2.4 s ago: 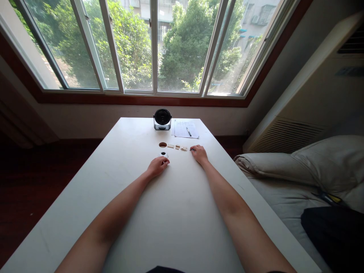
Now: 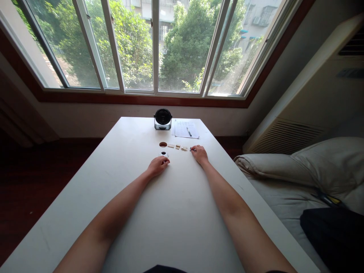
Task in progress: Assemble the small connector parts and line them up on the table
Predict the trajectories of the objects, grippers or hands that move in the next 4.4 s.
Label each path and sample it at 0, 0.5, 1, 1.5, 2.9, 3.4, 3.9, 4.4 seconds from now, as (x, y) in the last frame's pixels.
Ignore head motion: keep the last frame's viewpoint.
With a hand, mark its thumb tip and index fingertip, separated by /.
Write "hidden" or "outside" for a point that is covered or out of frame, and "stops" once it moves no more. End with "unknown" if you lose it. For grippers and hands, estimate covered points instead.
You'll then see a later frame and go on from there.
bunch of small grey connector parts: hidden hidden hidden hidden (161, 167) (163, 167) (169, 166) (174, 164)
left hand: (168, 162)/(169, 164) (168, 163)/(169, 164) (168, 163)/(169, 164) (168, 163)/(169, 164) (161, 152)/(167, 155) (153, 150)/(159, 151) (160, 152)/(164, 155) (168, 162)/(170, 163)
right hand: (193, 151)/(191, 150) (193, 151)/(192, 148) (193, 151)/(192, 148) (193, 151)/(192, 148) (195, 150)/(194, 148) (163, 173)/(162, 166) (167, 167)/(166, 166) (178, 160)/(174, 159)

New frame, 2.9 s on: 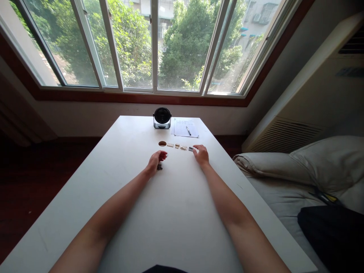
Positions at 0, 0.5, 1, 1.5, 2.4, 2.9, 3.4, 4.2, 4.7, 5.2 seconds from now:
bunch of small grey connector parts: (160, 167) (163, 167) (169, 166) (173, 164) (173, 164) (173, 164) (173, 164) (173, 164) (173, 164) hidden
left hand: (160, 152)/(167, 154) (152, 149)/(158, 150) (159, 151)/(163, 155) (167, 161)/(169, 162) (166, 161)/(169, 160) stops
right hand: (194, 150)/(193, 147) (162, 173)/(161, 165) (167, 166)/(165, 166) (177, 159)/(173, 158) (175, 159)/(172, 158) (170, 159)/(170, 159) stops

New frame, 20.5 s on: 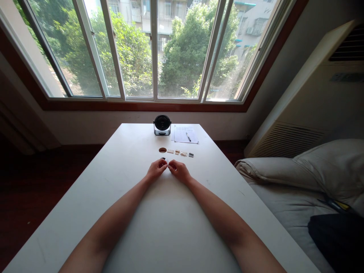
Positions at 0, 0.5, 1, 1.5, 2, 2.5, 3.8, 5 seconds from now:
small grey connector: (168, 165) (168, 165) (168, 165) (192, 152) (199, 156) stops
right hand: (170, 167)/(169, 167) (170, 167)/(170, 168) (171, 168)/(169, 166) (194, 153)/(193, 151) (201, 157)/(201, 156) (201, 157)/(200, 156) (174, 169)/(175, 170) (167, 181)/(171, 178)

